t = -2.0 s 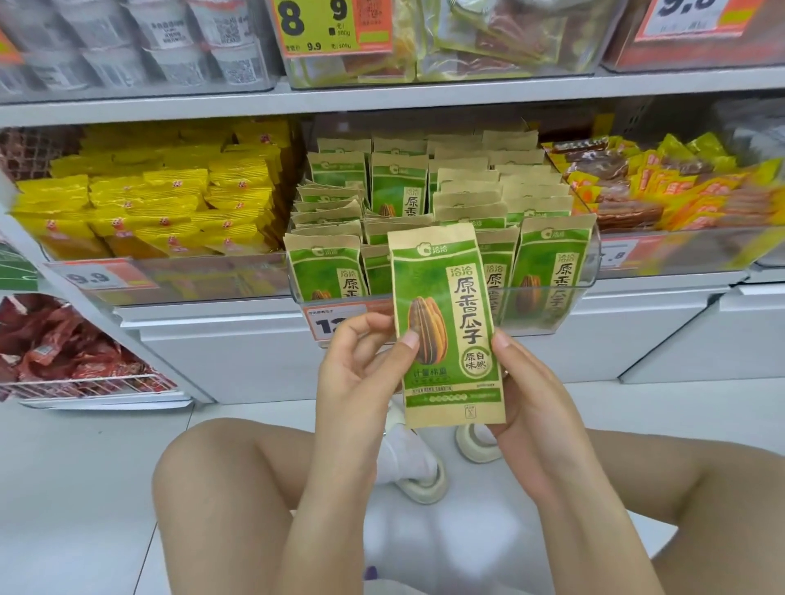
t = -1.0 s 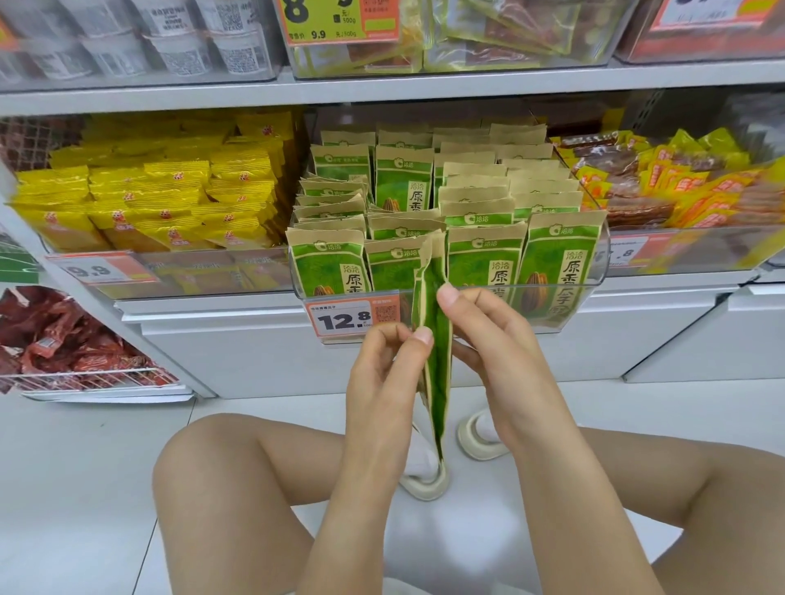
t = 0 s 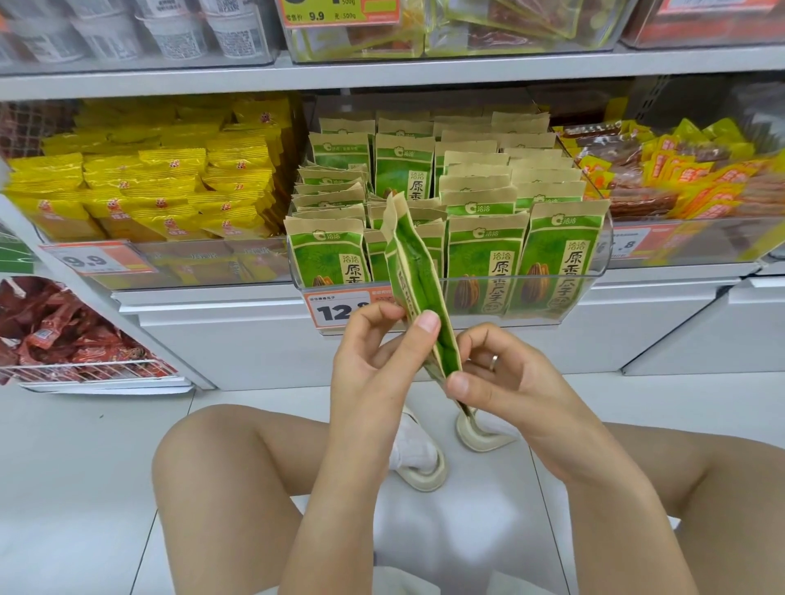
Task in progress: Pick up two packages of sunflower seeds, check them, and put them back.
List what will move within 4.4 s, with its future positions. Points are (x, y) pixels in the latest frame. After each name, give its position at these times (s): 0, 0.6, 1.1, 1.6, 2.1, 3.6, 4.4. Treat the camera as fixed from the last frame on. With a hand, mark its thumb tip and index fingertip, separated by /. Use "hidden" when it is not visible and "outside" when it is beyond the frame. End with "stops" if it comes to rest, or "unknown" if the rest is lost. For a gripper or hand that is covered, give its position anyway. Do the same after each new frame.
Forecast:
green sunflower seed packet: (423, 294) (413, 306) (471, 357) (451, 381) (446, 384) (411, 300) (416, 308)
left hand: (442, 323)/(413, 317) (440, 318)/(420, 305) (442, 345)/(434, 326) (451, 321)/(432, 325) (428, 321)/(434, 327) (442, 332)/(428, 306) (427, 330)/(439, 317)
right hand: (449, 387)/(458, 368) (435, 386)/(450, 362) (506, 315)/(488, 320) (473, 325)/(450, 325) (464, 318)/(444, 329) (442, 365)/(454, 358) (452, 362)/(450, 378)

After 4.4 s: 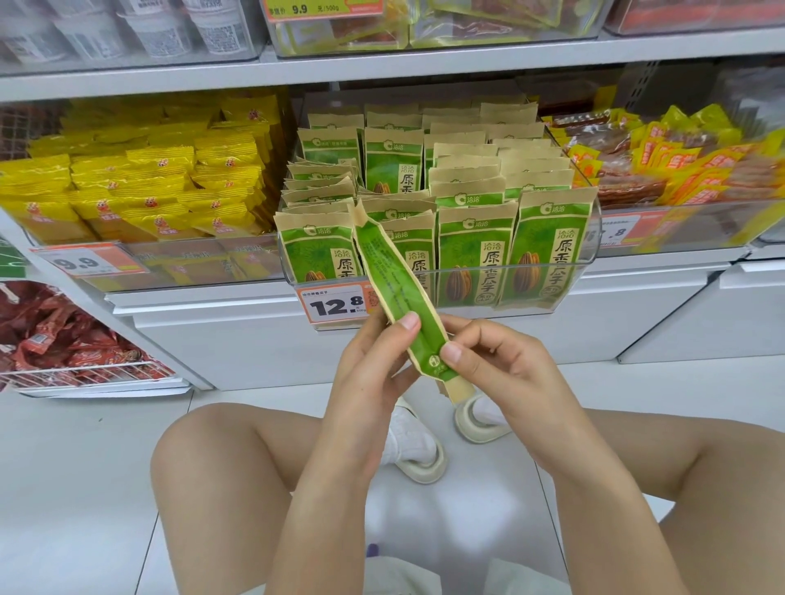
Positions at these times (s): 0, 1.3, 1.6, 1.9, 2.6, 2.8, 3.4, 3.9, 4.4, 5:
green sunflower seed packet: (405, 298) (429, 100) (420, 24) (392, 110) (390, 158) (391, 168) stops
green sunflower seed packet: hidden hidden hidden hidden hidden hidden hidden (365, 66) (428, 191) (441, 355)
left hand: (417, 319)/(431, 308) (396, 146)/(404, 130) (383, 149)/(360, 133) (373, 170)/(355, 144) (390, 173)/(389, 174) (389, 186)/(392, 179) (382, 157)/(384, 167) (318, 12)/(326, 15) (427, 222)/(423, 192) (402, 348)/(429, 351)
right hand: (443, 351)/(442, 367) (456, 121)/(434, 124) (434, 63)/(444, 54) (407, 127)/(455, 129) (408, 143)/(408, 134) (413, 135)/(403, 117) (400, 124)/(413, 165) (390, 67)/(384, 93) (451, 226)/(437, 198) (477, 359)/(439, 356)

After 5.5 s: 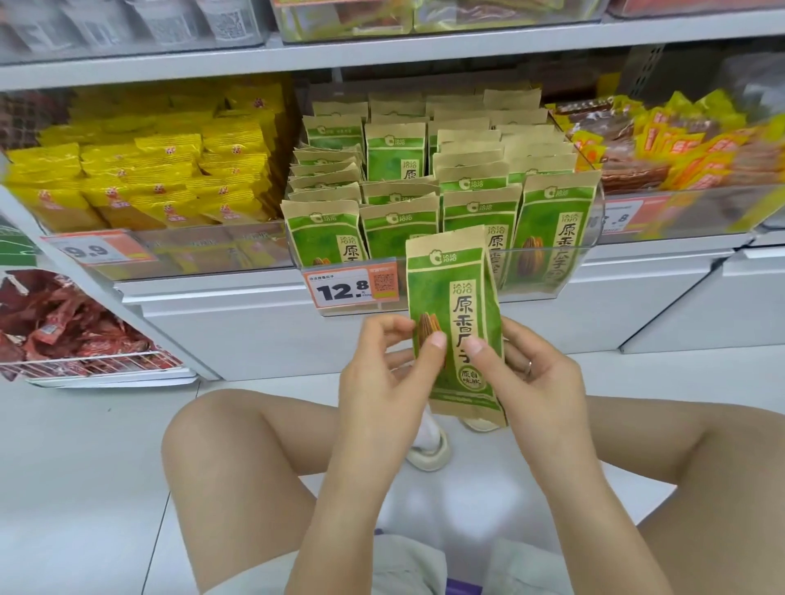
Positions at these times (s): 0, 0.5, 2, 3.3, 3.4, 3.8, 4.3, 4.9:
green sunflower seed packet: (456, 325) (438, 342) (408, 314) (450, 379) (450, 381) (447, 383) (429, 374) (434, 373)
left hand: (448, 333)/(421, 327) (424, 343)/(424, 344) (383, 315)/(400, 320) (459, 341)/(423, 345) (454, 337)/(428, 343) (433, 336)/(433, 345) (396, 322)/(411, 338) (435, 316)/(423, 336)
right hand: (469, 341)/(467, 313) (450, 340)/(452, 318) (424, 377)/(436, 378) (472, 336)/(468, 353) (472, 336)/(468, 353) (465, 340)/(461, 352) (435, 356)/(433, 370) (447, 357)/(441, 374)

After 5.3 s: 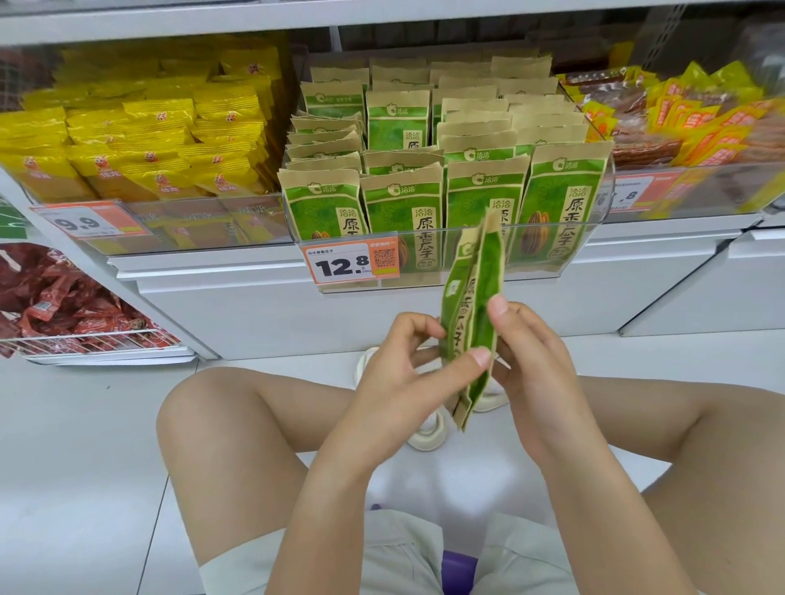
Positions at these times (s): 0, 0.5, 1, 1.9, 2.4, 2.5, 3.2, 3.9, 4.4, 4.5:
green sunflower seed packet: (472, 317) (433, 265) (428, 267) (463, 196) outside (425, 39) (397, 124) (399, 141) (405, 132) (405, 132)
left hand: (481, 351)/(446, 337) (441, 316)/(423, 317) (425, 308)/(423, 317) (425, 237)/(433, 202) (403, 144)/(390, 167) (399, 154)/(385, 182) (396, 160)/(387, 186) (395, 163)/(389, 185) (393, 167)/(387, 191) (393, 166)/(386, 191)
right hand: (494, 303)/(461, 319) (449, 355)/(454, 339) (448, 340)/(449, 342) (481, 229)/(461, 195) (436, 41)/(434, 9) (420, 69)/(419, 46) (395, 84)/(390, 81) (399, 114)/(389, 77) (391, 168)/(386, 118) (402, 167)/(395, 137)

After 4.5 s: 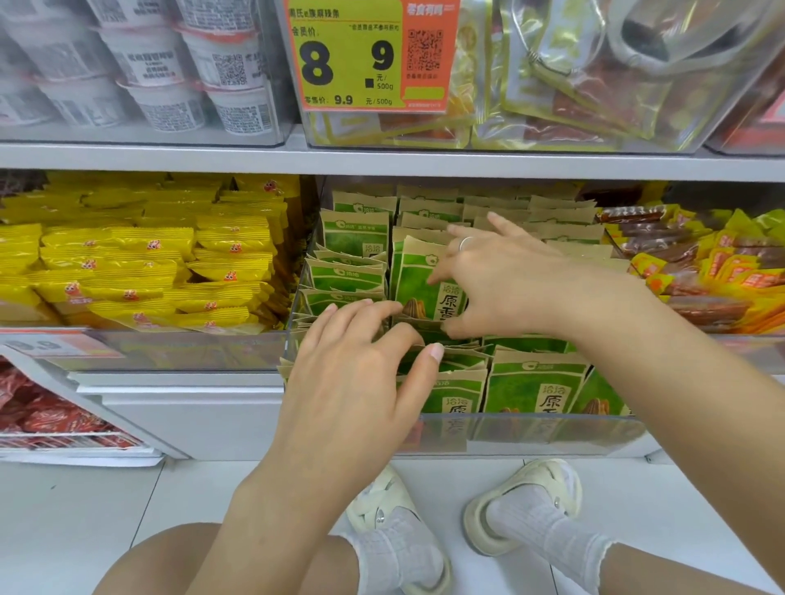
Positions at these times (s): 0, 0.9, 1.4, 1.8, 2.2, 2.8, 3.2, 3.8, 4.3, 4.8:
green sunflower seed packet: hidden (459, 208) (495, 371) (492, 495) (527, 547) (482, 547) (510, 587) (518, 591) (433, 523) (442, 530)
left hand: (426, 346)/(411, 357) (437, 303)/(395, 224) (472, 436)/(488, 388) (459, 528)/(485, 501) (466, 542)/(490, 529) (481, 560)/(447, 523) outside/(493, 554) (516, 582)/(504, 570) (432, 548)/(423, 535) (430, 538)/(436, 512)
right hand: (431, 324)/(423, 279) (536, 129)/(523, 129) (530, 295)/(516, 288) (513, 508)/(495, 463) (575, 567)/(526, 503) (526, 567)/(493, 517) (532, 548)/(498, 544) (535, 529)/(528, 570) outside outside

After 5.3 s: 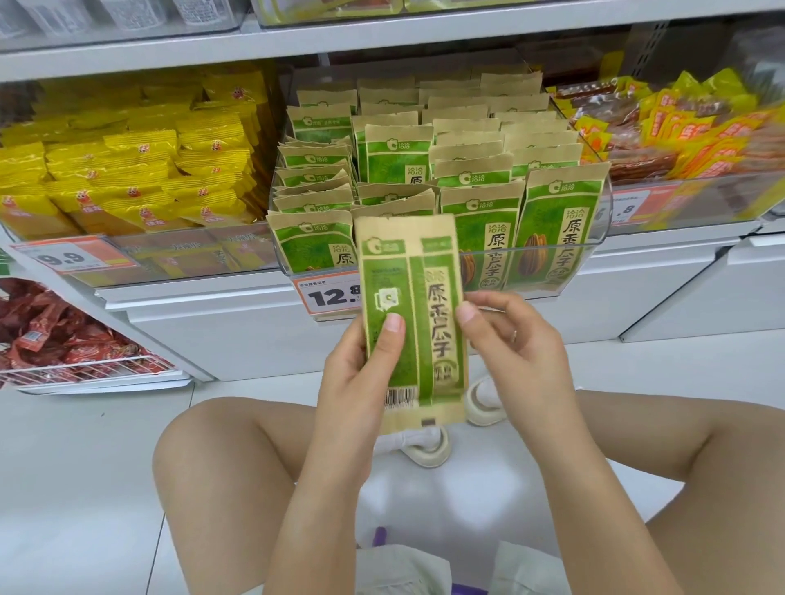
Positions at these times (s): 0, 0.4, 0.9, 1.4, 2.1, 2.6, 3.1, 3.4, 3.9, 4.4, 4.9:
green sunflower seed packet: (413, 323) (440, 367) (428, 373) (430, 372) (419, 377) (460, 353) (388, 289) (393, 292) (391, 294) (408, 324) (426, 207)
left hand: (397, 320)/(416, 301) (422, 324)/(429, 312) (433, 325)/(402, 321) (407, 320)/(413, 328) (414, 321)/(414, 332) (467, 385)/(435, 349) (406, 320)/(373, 303) (405, 315)/(394, 296) (403, 306)/(416, 305) (395, 339)/(420, 329) (399, 196)/(407, 217)
right hand: (453, 307)/(458, 303) (482, 311)/(465, 314) (453, 320)/(449, 298) (452, 319)/(447, 297) (428, 333)/(429, 349) (471, 305)/(482, 331) (413, 378)/(425, 366) (424, 370)/(422, 370) (424, 362)/(432, 360) (421, 338)/(430, 293) (457, 217)/(440, 206)

